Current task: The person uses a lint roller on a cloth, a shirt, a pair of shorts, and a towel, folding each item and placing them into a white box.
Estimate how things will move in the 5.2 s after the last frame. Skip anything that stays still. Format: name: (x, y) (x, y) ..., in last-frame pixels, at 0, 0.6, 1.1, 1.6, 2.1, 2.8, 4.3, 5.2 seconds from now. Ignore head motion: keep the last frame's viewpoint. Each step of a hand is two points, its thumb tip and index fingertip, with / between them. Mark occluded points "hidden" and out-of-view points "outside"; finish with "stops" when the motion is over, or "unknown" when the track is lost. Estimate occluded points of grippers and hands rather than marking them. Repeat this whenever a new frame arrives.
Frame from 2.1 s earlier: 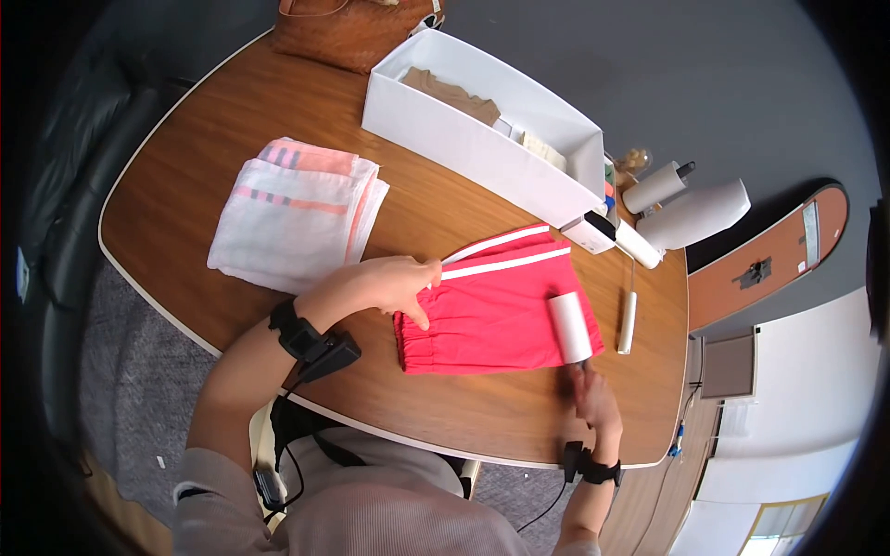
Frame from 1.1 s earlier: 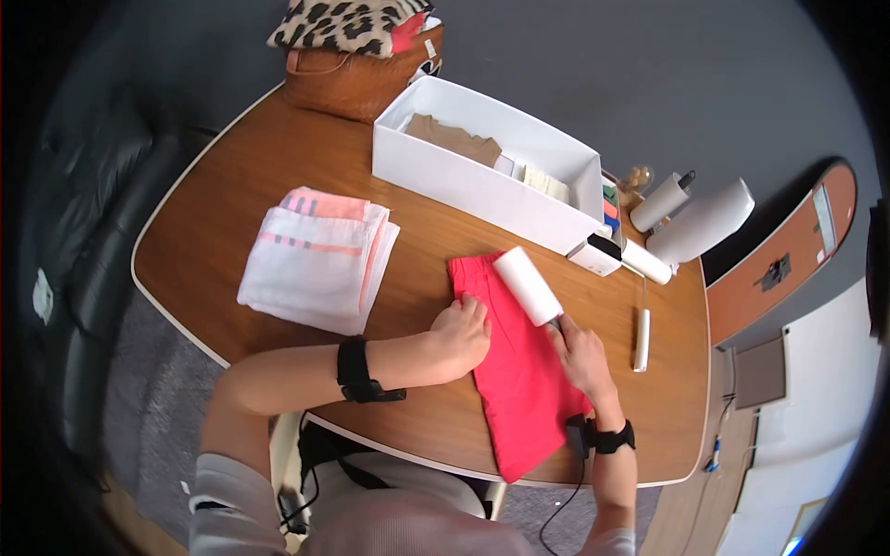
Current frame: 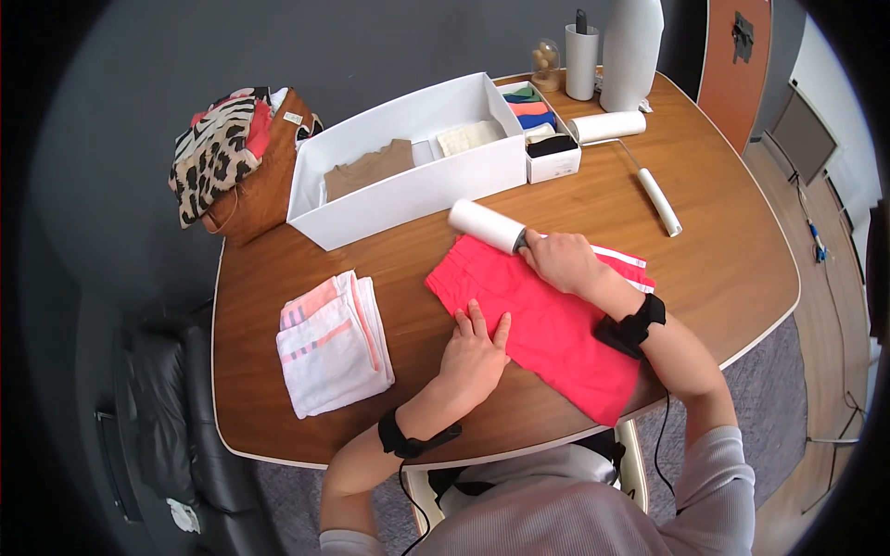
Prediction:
red shorts with white stripes: (549, 322) (549, 322) (549, 322) (562, 313) (562, 315) (555, 314) (556, 319) (444, 261)
lint roller with dark handle: (495, 229) (620, 176) (623, 161) stops
left hand: (505, 357)/(504, 314) (493, 369)/(507, 321) (495, 370)/(510, 325) (468, 273)/(440, 245) (465, 274)/(442, 253) (464, 275)/(443, 268) (532, 314)/(496, 285) (371, 247)/(389, 223)
right hand: (523, 252)/(538, 244) (646, 199)/(653, 194) (633, 191)/(646, 189) (632, 194)/(653, 191) (625, 267)/(631, 261) (623, 264)/(629, 254) (592, 298)/(617, 300) (490, 229)/(480, 224)

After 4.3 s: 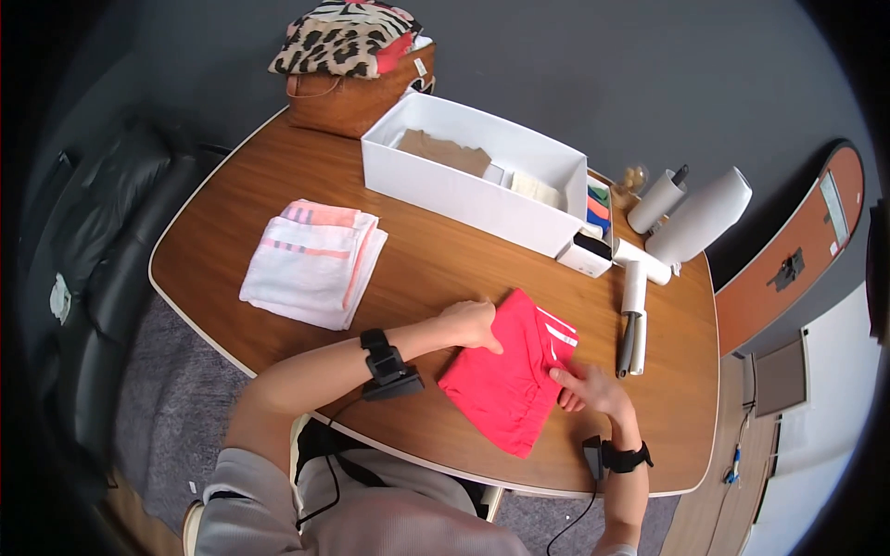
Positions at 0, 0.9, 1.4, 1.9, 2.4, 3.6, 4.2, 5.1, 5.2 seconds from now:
red shorts with white stripes: (510, 373) (479, 268) (486, 131) (431, 133) (458, 144) (460, 140) (438, 152) (433, 148) (426, 145)
left hand: (498, 355)/(482, 315) (438, 212)/(459, 207) (415, 253)/(427, 261) (411, 264)/(420, 271) (413, 276)/(415, 282) (417, 284)/(421, 287) stops
right hand: (552, 374)/(566, 390) (527, 268)/(515, 260) (501, 125)/(502, 117) (442, 118)/(440, 130) (480, 139)/(501, 150) (473, 133)/(479, 135) (465, 148)/(470, 163) (441, 172)/(449, 178) (433, 168)/(441, 176)

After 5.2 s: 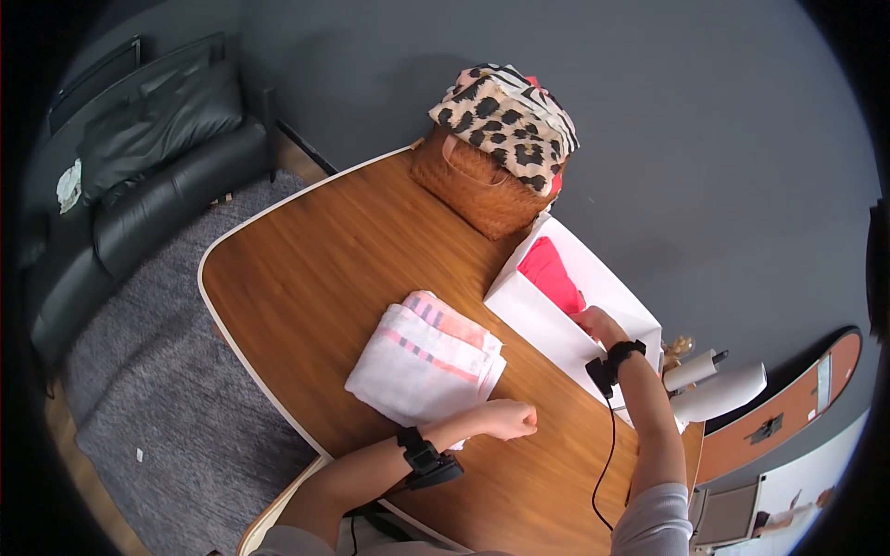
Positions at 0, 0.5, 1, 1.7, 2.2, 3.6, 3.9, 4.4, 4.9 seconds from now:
pink striped towel: (424, 361) (424, 361) (424, 361) (460, 381) (583, 471) (560, 447) (559, 445) (573, 440) (569, 447)
left hand: (536, 430)/(527, 425) (534, 429)/(525, 425) (534, 428)/(527, 416) (487, 441)/(503, 424) (611, 436)/(611, 430) (518, 397)/(540, 383) (522, 472)/(552, 451) (535, 445)/(542, 438) (550, 481)/(552, 470)
right hand: (566, 316)/(569, 325) (576, 315)/(577, 322) (570, 293)/(568, 289) (558, 452)/(545, 450) (625, 475)/(627, 459) (616, 494)/(620, 473) (617, 485)/(611, 482) (635, 477)/(624, 478) (621, 479)/(624, 465)

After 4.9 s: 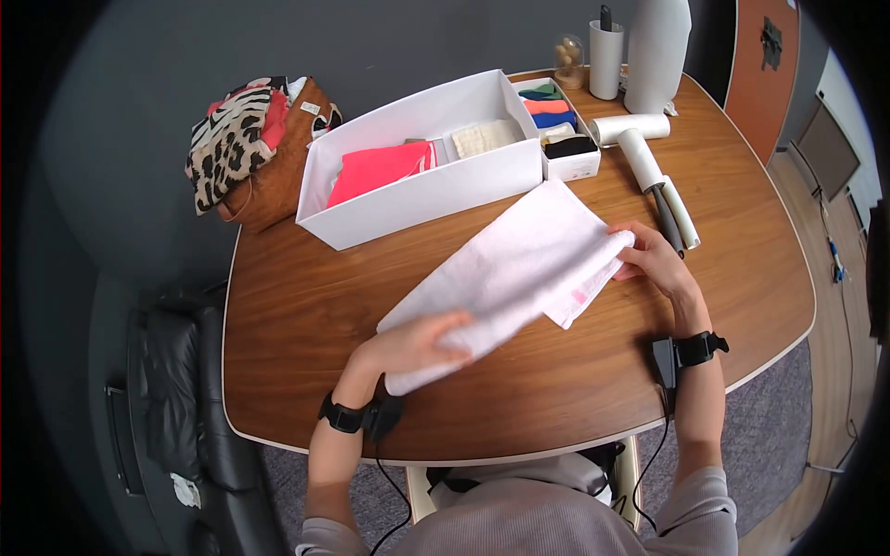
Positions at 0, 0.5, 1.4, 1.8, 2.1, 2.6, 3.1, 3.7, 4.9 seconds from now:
pink striped towel: (508, 278) (513, 310) (554, 312) (557, 312) (518, 320) (454, 332) (532, 285) (506, 265) (539, 237)
left hand: (467, 352)/(477, 332) (522, 343)/(530, 301) (532, 307)/(522, 286) (464, 287)/(461, 267) (392, 264)/(387, 257) (366, 301)/(370, 282) (342, 303)/(357, 290) (383, 317)/(389, 303) (272, 200)/(289, 173)
right hand: (618, 250)/(609, 229) (610, 253)/(605, 247) (661, 228)/(665, 223) (670, 220)/(669, 219) (618, 351)/(617, 347) (507, 273)/(501, 248) (713, 271)/(698, 213) (517, 59)/(506, 46) (728, 67)/(695, 32)

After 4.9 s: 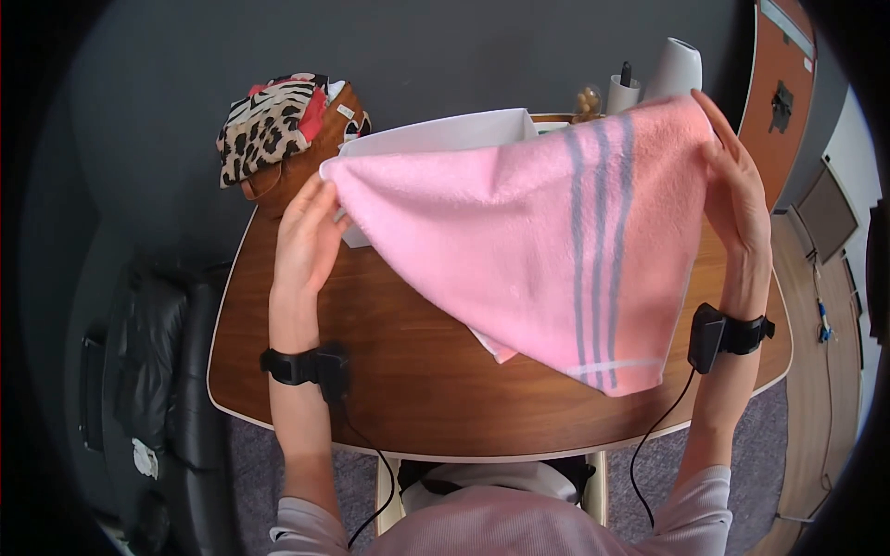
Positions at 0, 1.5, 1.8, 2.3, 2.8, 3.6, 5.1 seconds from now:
pink striped towel: (542, 250) (498, 336) (481, 343) (477, 362) (492, 362) (489, 358) (461, 208)
left hand: (326, 179)/(342, 161) (358, 272)/(368, 273) (350, 283)/(353, 286) (396, 322)/(397, 298) (439, 285)/(437, 274) (453, 270)/(451, 260) (266, 107)/(273, 96)
right hand: (708, 127)/(689, 98) (462, 454)/(462, 446) (419, 460)/(420, 456) (534, 454)/(528, 438) (620, 331)/(628, 322) (623, 365)/(631, 358) (719, 191)/(718, 176)

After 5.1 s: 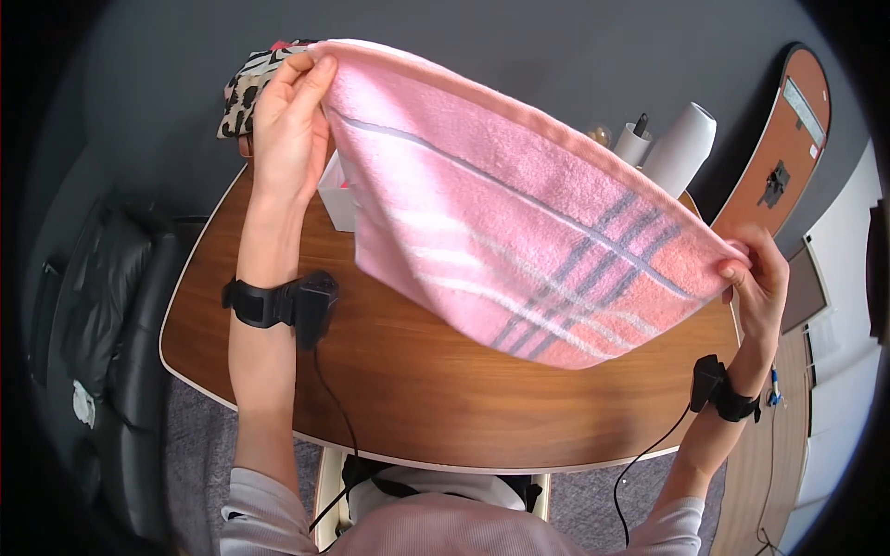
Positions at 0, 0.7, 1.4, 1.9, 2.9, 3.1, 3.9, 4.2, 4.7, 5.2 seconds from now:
lint roller with dark handle: (616, 262) (616, 262) (616, 262) (616, 262) (488, 301) (459, 312) (600, 280) (468, 300) (544, 269) (595, 273)
pink striped towel: (515, 222) (513, 244) (489, 335) stops
left hand: (320, 61)/(329, 52) (335, 235)/(328, 222) (388, 281)/(380, 279) (414, 350)/(433, 294) (449, 395)/(436, 324) (439, 399)/(433, 328) (420, 397)/(434, 331) (408, 392)/(434, 333) stops
right hand: (721, 256)/(720, 243) (730, 260)/(722, 267) (594, 297)/(602, 300) (587, 296)/(599, 287) (531, 348)/(542, 338) (494, 353)/(514, 347) (610, 312)/(620, 322) (507, 352)/(524, 346) (560, 311)/(573, 321) (601, 312)/(612, 322)

